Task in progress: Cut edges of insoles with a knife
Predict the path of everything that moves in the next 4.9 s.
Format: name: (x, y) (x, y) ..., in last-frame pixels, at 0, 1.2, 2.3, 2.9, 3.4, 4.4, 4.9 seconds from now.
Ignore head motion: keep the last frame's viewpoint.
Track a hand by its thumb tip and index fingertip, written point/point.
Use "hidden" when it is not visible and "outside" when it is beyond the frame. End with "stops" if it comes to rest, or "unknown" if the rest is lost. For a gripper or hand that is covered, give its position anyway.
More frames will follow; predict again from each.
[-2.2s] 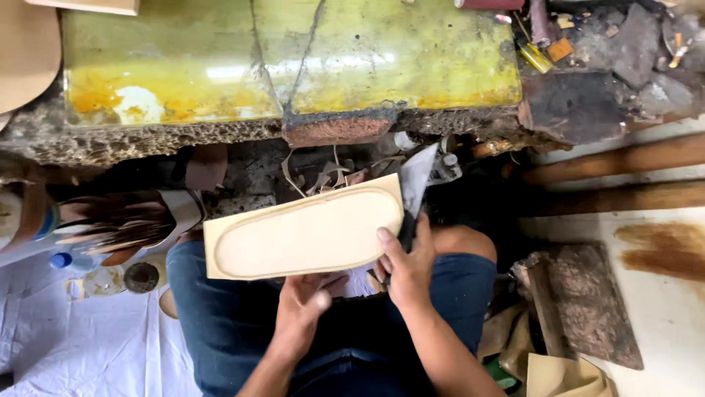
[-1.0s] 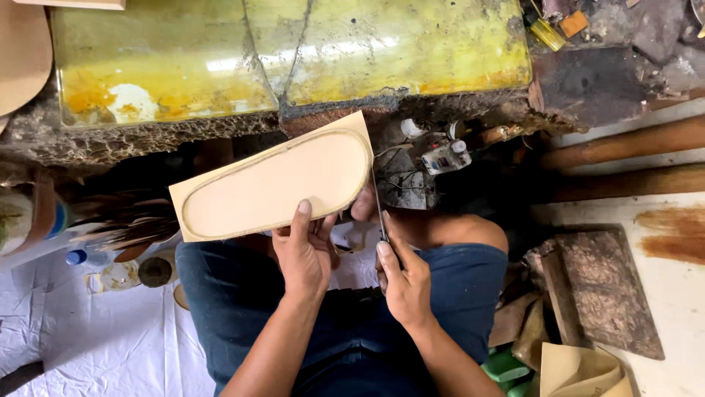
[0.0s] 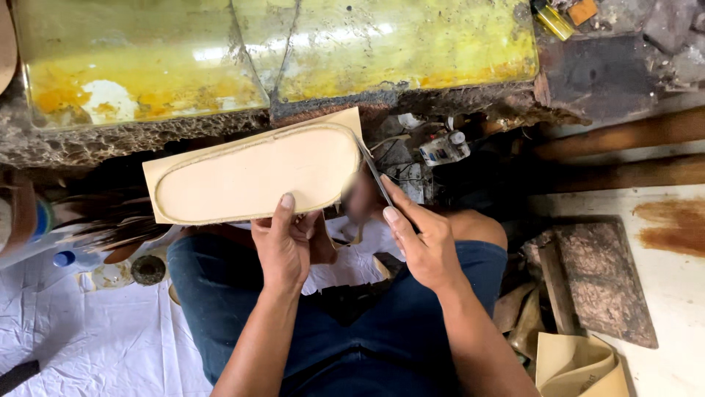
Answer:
beige insole on backing sheet: (257, 172) (251, 101) (259, 96) (310, 159) (308, 163) (338, 225) (327, 224)
black-handled knife: (380, 185) (367, 205) (352, 167) (376, 226) (363, 189) (376, 204) (379, 189)
left hand: (289, 194)/(276, 188) (281, 139)/(251, 140) (280, 139)/(247, 127) (286, 160)/(280, 154) (290, 163)/(282, 148) (321, 218)/(319, 213) (311, 218)/(307, 208)
right hand: (391, 212)/(384, 187) (377, 244)/(373, 214) (365, 193)/(352, 173) (387, 252)/(379, 227) (371, 207)/(365, 184) (386, 228)/(381, 205) (390, 209)/(381, 190)

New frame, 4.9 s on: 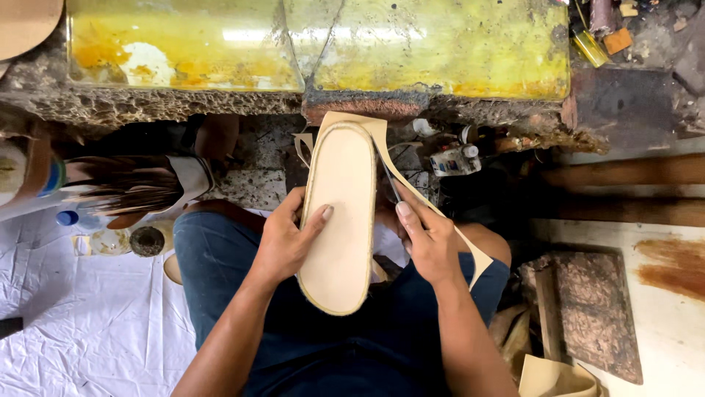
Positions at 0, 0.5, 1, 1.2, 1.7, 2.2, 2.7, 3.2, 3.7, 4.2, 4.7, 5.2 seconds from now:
beige insole on backing sheet: (338, 217) (313, 216) (301, 212) (288, 211) (235, 165) (263, 159) (259, 159) (257, 158) (259, 158) (243, 170) (104, 298) (213, 262)
black-handled knife: (394, 190) (395, 170) (380, 152) (378, 155) (361, 186) (387, 186) (387, 176) (395, 164) (388, 145) (447, 174) (411, 217) (394, 214)
left hand: (324, 210)/(321, 199) (303, 202)/(306, 187) (292, 196)/(300, 176) (269, 193)/(285, 163) (265, 174)/(262, 164) (301, 172)/(289, 160) (293, 174)/(281, 161) (290, 177)/(278, 157) (292, 173)/(284, 164) (281, 201)/(274, 181) (132, 320)/(124, 316) (242, 283)/(219, 270)
right hand: (403, 211)/(396, 191) (410, 183)/(406, 202) (409, 170)/(390, 158) (405, 177)/(393, 165) (374, 216)/(370, 193) (398, 215)/(394, 196) (400, 205)/(393, 188) (418, 185)/(406, 166) (422, 164)/(406, 156) (465, 204)/(458, 182) (410, 237)/(415, 216) (394, 237)/(400, 218)

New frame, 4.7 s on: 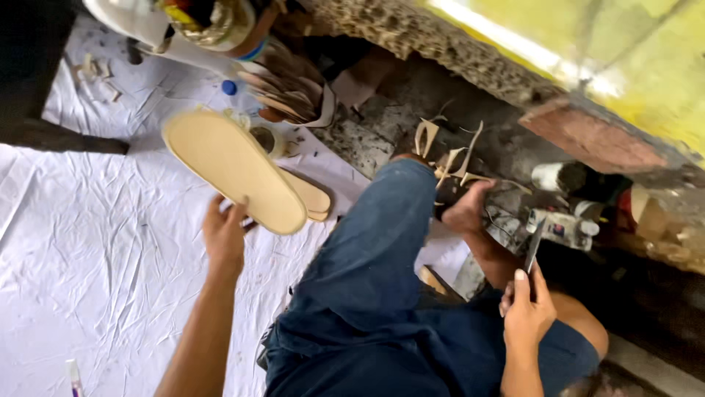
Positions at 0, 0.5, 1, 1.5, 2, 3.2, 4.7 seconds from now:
beige insole on backing sheet: (235, 170) (295, 190) (317, 182) stops
black-handled knife: (531, 256) (518, 245) outside outside outside outside (579, 232)
beige insole on backing sheet: hidden hidden hidden hidden outside (468, 176) (490, 135)
left hand: (246, 201)/(238, 194) (309, 221)/(295, 198) (298, 126)/(300, 111) unknown
right hand: (521, 273)/(533, 257) (509, 265)/(519, 251) outside outside outside outside (575, 272)/(582, 247)

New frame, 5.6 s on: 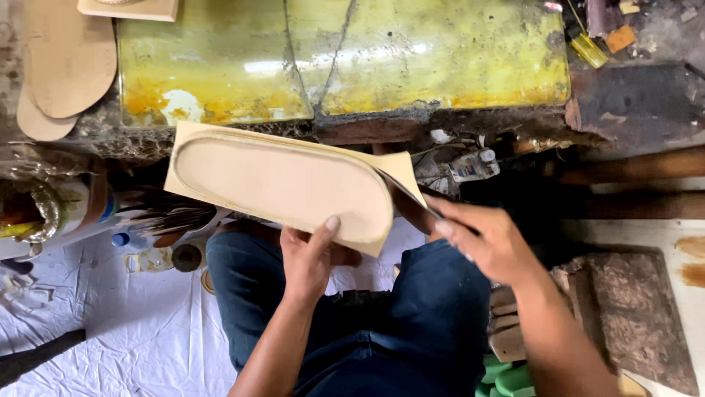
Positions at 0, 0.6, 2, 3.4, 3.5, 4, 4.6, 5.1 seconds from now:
black-handled knife: (413, 198) (398, 224) (383, 207) (482, 196) (626, 113) outside outside outside
beige insole on backing sheet: (286, 185) (307, 139) (313, 149) (315, 155) (316, 152) (325, 156) (329, 160) (337, 154)
left hand: (334, 217)/(320, 204) (321, 162)/(296, 149) (307, 163)/(296, 150) (303, 162)/(289, 140) (305, 158)/(290, 140) (313, 157)/(300, 139) (318, 148)/(312, 138) (332, 151)/(307, 132)
right hand: (435, 222)/(422, 201) (407, 257)/(403, 233) (400, 234)/(390, 208) (500, 213)/(487, 207) (624, 137)/(609, 124) (676, 7)/(669, 10) (670, 16)/outside outside/(702, 71)

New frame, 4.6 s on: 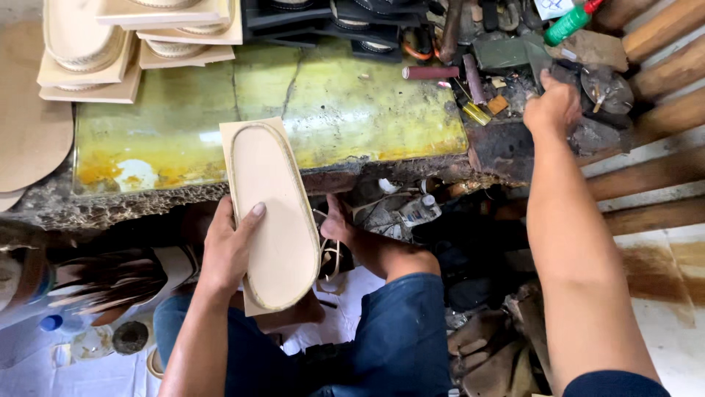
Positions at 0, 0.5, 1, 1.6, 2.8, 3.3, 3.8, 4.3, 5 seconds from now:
black-handled knife: (540, 64) (563, 113) (486, 192) (341, 270) (328, 241) (328, 242) (317, 211) (343, 270) (333, 253)
beige insole on backing sheet: (271, 215) (277, 209) (275, 210) (273, 208) (271, 203) (274, 204) (273, 205) (302, 276) (299, 276)
left hand: (259, 205)/(255, 197) (271, 207)/(250, 192) (269, 205)/(249, 190) (268, 205)/(249, 185) (276, 204)/(249, 182) (272, 202)/(247, 181) (274, 204)/(250, 185) (295, 272)/(280, 253) (293, 270)/(280, 252)
right hand: (525, 90)/(534, 65) (562, 129)/(547, 127) (504, 213)/(494, 193) (351, 297)/(347, 269) (340, 271)/(333, 247) (338, 272)/(333, 250) (326, 240)/(322, 217) (357, 306)/(353, 280) (347, 281)/(342, 258)

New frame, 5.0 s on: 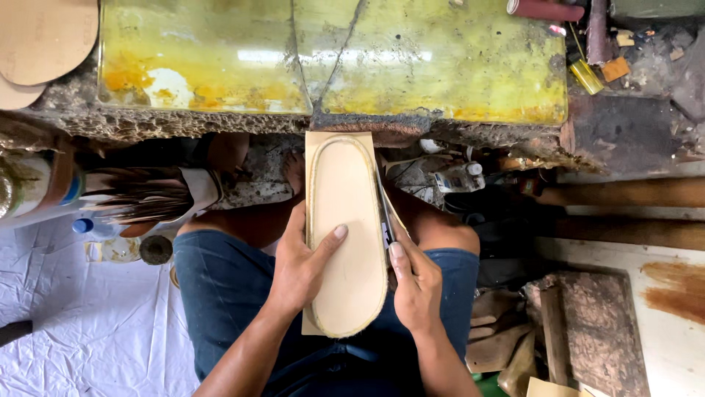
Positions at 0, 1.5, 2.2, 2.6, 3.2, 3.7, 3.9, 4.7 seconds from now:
black-handled knife: (384, 215) (373, 173) (393, 198) (394, 192) (457, 202) (410, 214) (385, 217) (383, 202)
beige insole on backing sheet: (345, 234) (296, 233) (283, 221) (281, 211) (315, 267) (264, 168) (263, 174) (259, 179)
left hand: (342, 228)/(325, 202) (297, 230)/(299, 189) (285, 219)/(307, 174) (285, 214)/(306, 168) (230, 232)/(288, 200) (304, 181)/(296, 172) (302, 187)/(293, 171) (305, 191)/(286, 174)
right hand: (396, 249)/(392, 222) (405, 192)/(387, 174) (413, 232)/(401, 238) (403, 212)/(394, 220) (413, 236)/(436, 205) (416, 250)/(413, 223) (396, 254)/(394, 224) (395, 237)/(390, 208)

